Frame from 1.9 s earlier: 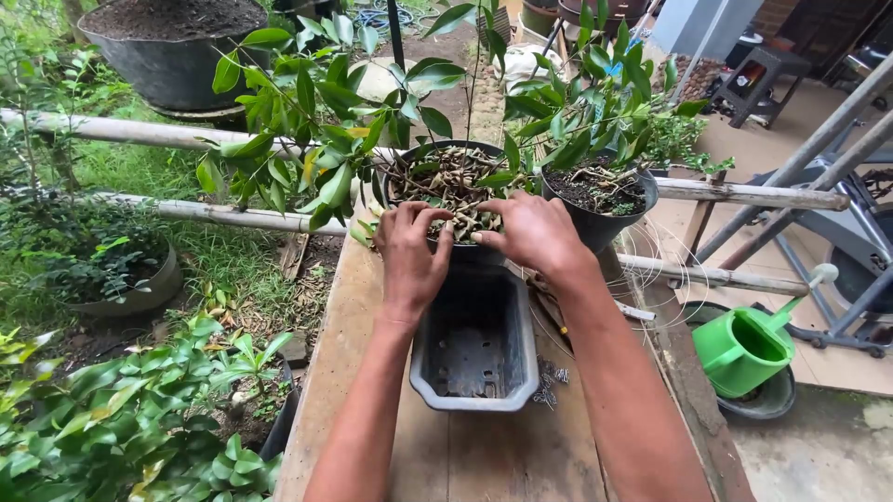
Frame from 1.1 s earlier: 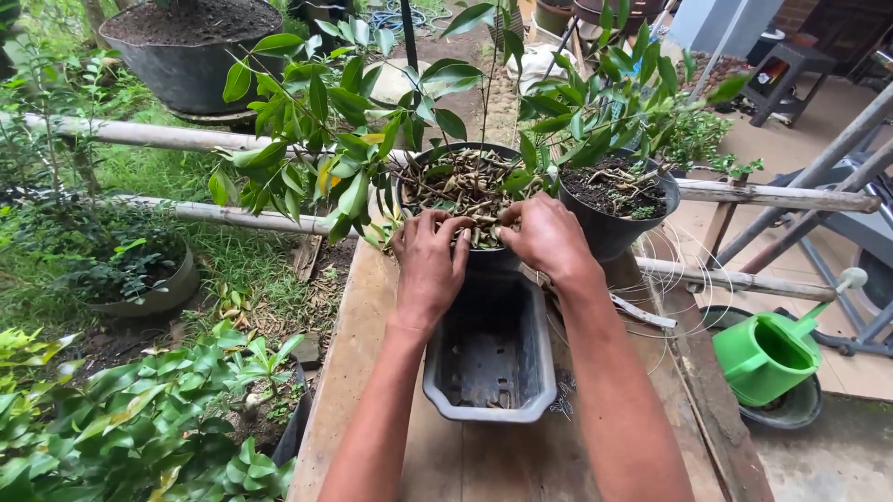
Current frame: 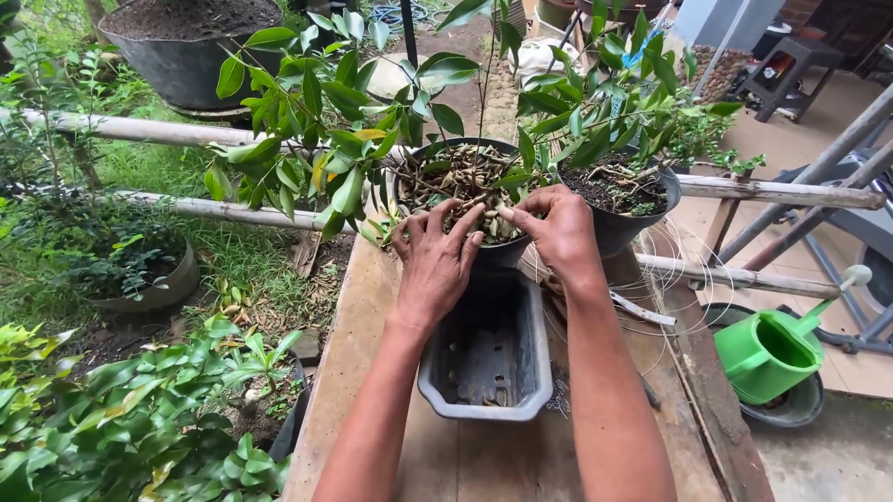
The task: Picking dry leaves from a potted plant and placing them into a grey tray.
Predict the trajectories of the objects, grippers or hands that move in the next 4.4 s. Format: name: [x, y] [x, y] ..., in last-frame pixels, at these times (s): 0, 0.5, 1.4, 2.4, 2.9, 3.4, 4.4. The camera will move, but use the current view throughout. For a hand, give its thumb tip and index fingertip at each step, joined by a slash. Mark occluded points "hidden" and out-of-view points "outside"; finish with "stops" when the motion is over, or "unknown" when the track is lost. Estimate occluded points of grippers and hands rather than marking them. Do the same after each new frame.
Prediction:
left hand: [479, 236]/[481, 210] [478, 234]/[472, 209] [456, 227]/[450, 195] [464, 226]/[458, 194] [466, 227]/[456, 198] [463, 226]/[457, 197] [455, 221]/[452, 192]
right hand: [503, 213]/[514, 212] [531, 228]/[524, 220] [515, 225]/[514, 197] [476, 240]/[477, 203] [498, 206]/[493, 186] [488, 233]/[488, 211] [487, 248]/[489, 241]

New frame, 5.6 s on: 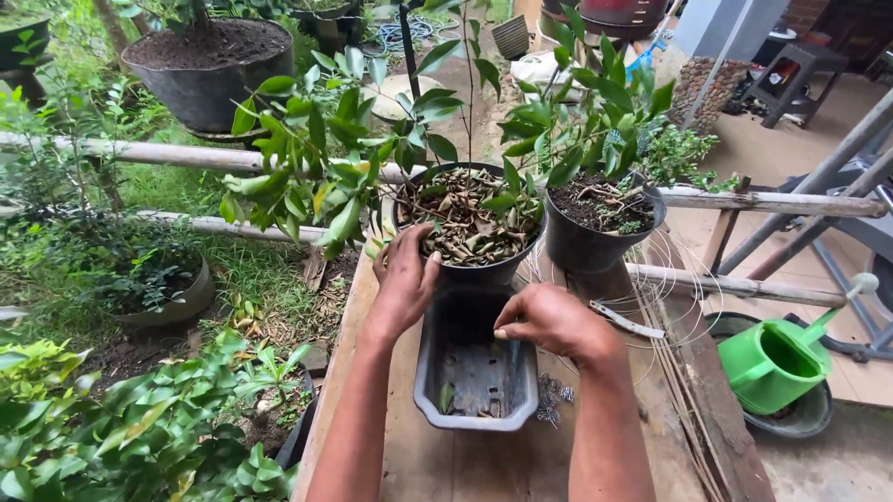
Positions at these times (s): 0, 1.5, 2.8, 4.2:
narrow green leaf: [498, 342] [476, 386] stops
right hand: [503, 333]/[495, 335] [475, 229]/[463, 203] [468, 256]/[468, 225] [480, 230]/[463, 211]

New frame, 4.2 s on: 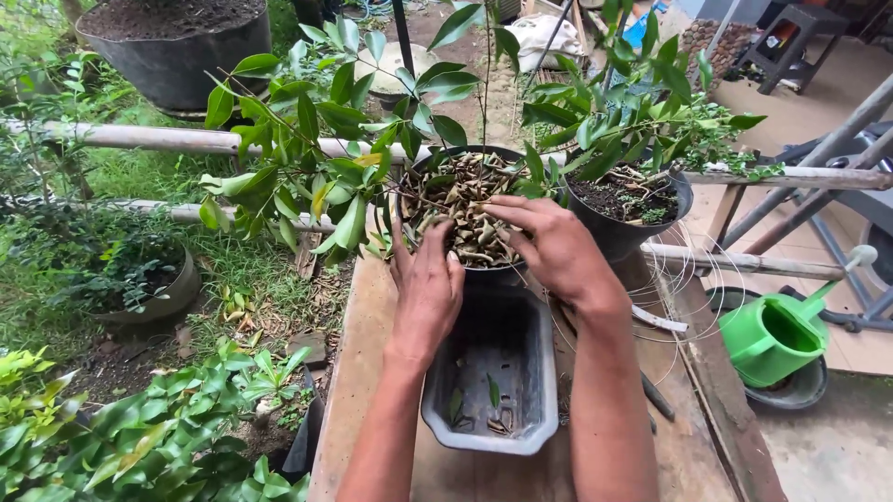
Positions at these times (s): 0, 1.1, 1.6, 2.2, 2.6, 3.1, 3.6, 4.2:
left hand: [449, 262]/[452, 222] [453, 258]/[462, 228] [455, 257]/[464, 227] [459, 255]/[466, 231] [462, 257]/[456, 225] [463, 256]/[450, 219] [446, 253]/[440, 220] [428, 249]/[435, 228]
right hand: [502, 232]/[482, 210] [533, 235]/[531, 233] [552, 249]/[546, 252] [558, 247]/[548, 240] [553, 298]/[553, 293] [556, 307]/[564, 307] [531, 357]/[526, 349] [483, 235]/[478, 208]

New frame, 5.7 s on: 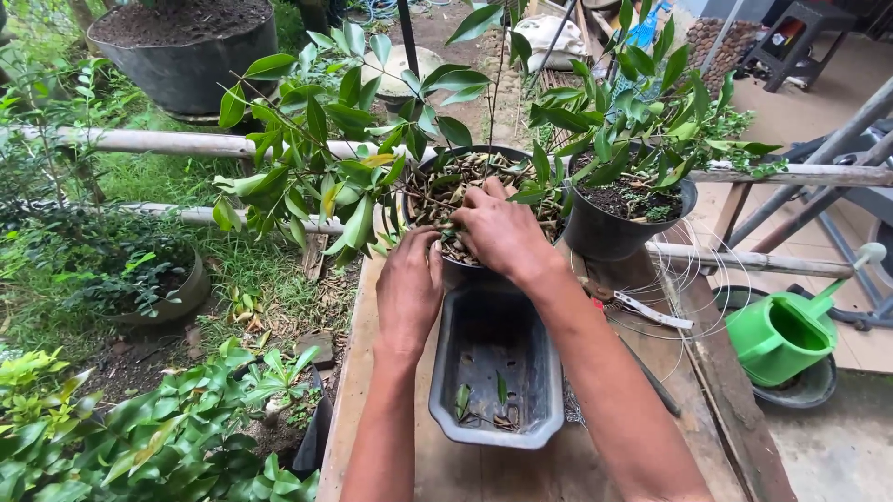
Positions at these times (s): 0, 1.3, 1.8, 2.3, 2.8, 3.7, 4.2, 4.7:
dark green leaf: hidden [457, 217] [495, 243] [479, 358] stops
left hand: [437, 246]/[440, 235] [442, 244]/[445, 226] [470, 246]/[482, 245] [484, 260]/[487, 229] [491, 273]/[464, 231] [491, 271]/[465, 238] [485, 242]/[477, 227] [491, 280]/[496, 275]
right hand: [466, 238]/[459, 227] [499, 319]/[493, 310] [497, 224]/[502, 216] [502, 276]/[494, 263] [491, 215]/[487, 204] [480, 196]/[485, 195] [502, 235]/[504, 234] [519, 291]/[518, 297]

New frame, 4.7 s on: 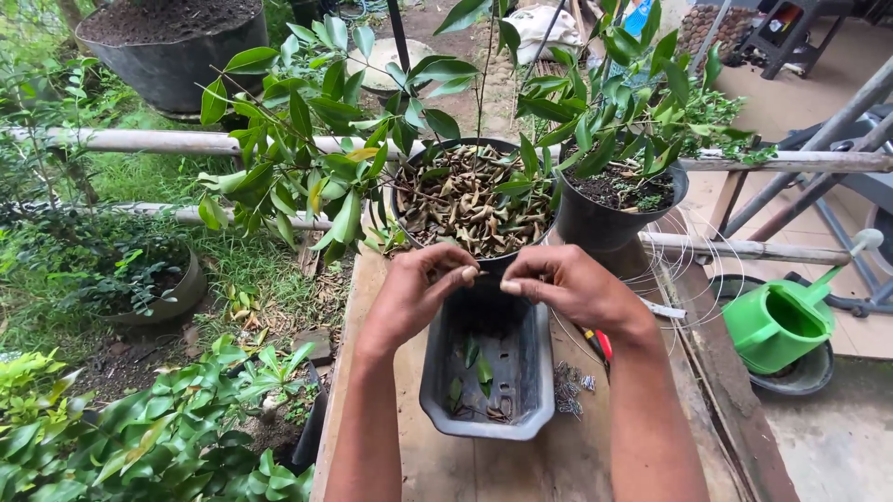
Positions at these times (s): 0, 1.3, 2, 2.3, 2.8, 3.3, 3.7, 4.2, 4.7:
left hand: [476, 274]/[480, 268] [465, 256]/[462, 227] [463, 255]/[450, 229] [462, 254]/[443, 221] [461, 254]/[425, 207] [462, 253]/[433, 205] [462, 255]/[433, 208] [462, 256]/[462, 221] [462, 257]/[462, 234]
right hand: [504, 284]/[503, 290] [498, 202]/[501, 201] [474, 226]/[479, 209] [469, 253]/[459, 215] [478, 210]/[453, 180] [481, 232]/[463, 225] [494, 213]/[459, 205] [524, 233]/[501, 226] [514, 225]/[494, 212]

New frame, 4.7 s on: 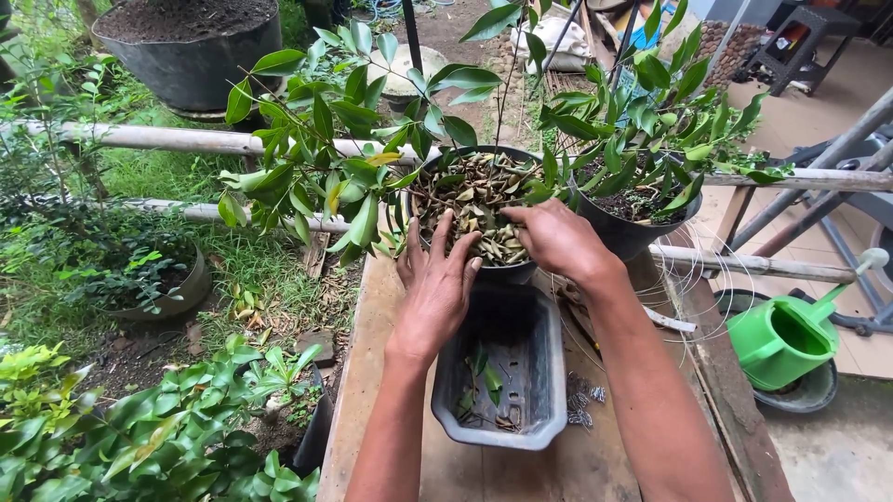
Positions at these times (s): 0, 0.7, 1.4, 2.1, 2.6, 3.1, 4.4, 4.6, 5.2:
small dry leaf: hidden hidden hidden hidden hidden hidden hidden [548, 215] [511, 317]
left hand: [478, 263]/[478, 239] [478, 262]/[475, 235] [478, 261]/[474, 235] [478, 262]/[477, 230] [480, 249]/[475, 224] [467, 244]/[467, 233] [482, 280]/[486, 269] [481, 280]/[485, 268] [482, 276]/[481, 250]
right hand: [529, 233]/[509, 219] [520, 233]/[513, 218] [522, 227]/[515, 201] [513, 212]/[511, 203] [498, 207]/[503, 204] [498, 228]/[497, 209] [542, 232]/[545, 228] [548, 225]/[540, 216] [527, 318]/[513, 307]

